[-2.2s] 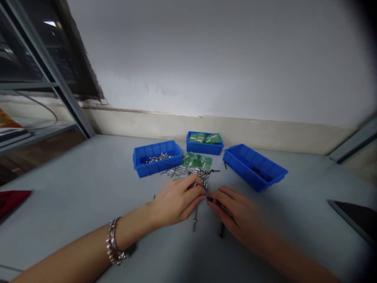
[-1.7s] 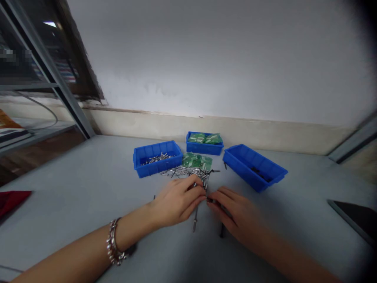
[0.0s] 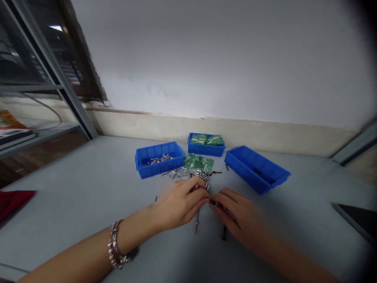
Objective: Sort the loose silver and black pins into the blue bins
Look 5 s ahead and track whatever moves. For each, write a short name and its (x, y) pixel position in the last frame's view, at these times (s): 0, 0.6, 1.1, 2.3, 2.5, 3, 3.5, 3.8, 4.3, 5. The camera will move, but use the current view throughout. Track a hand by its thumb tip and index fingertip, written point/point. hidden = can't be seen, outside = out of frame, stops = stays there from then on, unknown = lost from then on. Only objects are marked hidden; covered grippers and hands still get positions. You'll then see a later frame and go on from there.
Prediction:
right hand: (213, 204)/(208, 207) (214, 205)/(209, 208) (216, 201)/(209, 201) (216, 203)/(210, 204) (216, 203)/(210, 203) (216, 203)/(209, 204) (216, 202)/(209, 201) stops

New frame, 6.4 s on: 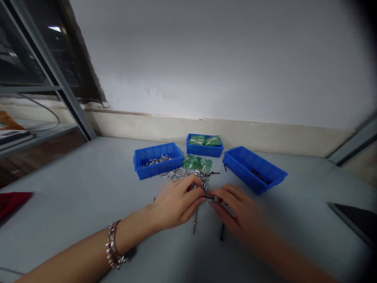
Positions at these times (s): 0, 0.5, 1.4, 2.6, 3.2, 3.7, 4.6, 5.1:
black pin: (211, 197) (236, 174) (268, 171) hidden hidden hidden hidden hidden
left hand: (202, 198)/(203, 198) (200, 193)/(203, 183) (187, 187)/(185, 186) (197, 192)/(197, 194) (206, 206)/(200, 207) (203, 194)/(199, 193) (198, 188)/(198, 187) (193, 187)/(199, 187)
right hand: (214, 202)/(208, 197) (236, 181)/(233, 173) (268, 173)/(268, 176) (219, 197)/(211, 190) (209, 206)/(208, 215) (216, 195)/(213, 200) (220, 190)/(217, 197) (220, 189)/(217, 198)

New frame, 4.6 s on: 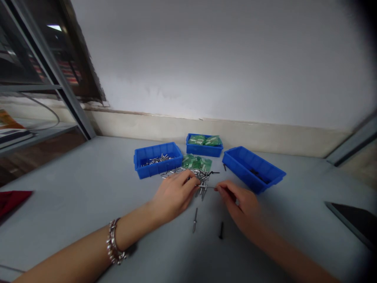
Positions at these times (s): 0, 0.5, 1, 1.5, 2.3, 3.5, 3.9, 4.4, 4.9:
right hand: (220, 188)/(216, 195) (219, 188)/(217, 196) (219, 188)/(217, 197) (219, 187)/(218, 198) (216, 193)/(212, 199) stops

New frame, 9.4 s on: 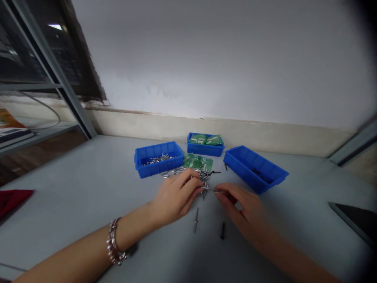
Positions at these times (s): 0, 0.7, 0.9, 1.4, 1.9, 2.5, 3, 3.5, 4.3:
right hand: (219, 195)/(213, 193) (220, 193)/(216, 199) (221, 193)/(216, 199) (220, 194)/(217, 200) (221, 194)/(217, 201) (220, 192)/(218, 200) (221, 196)/(219, 206) (220, 191)/(219, 202) (217, 195)/(214, 198)

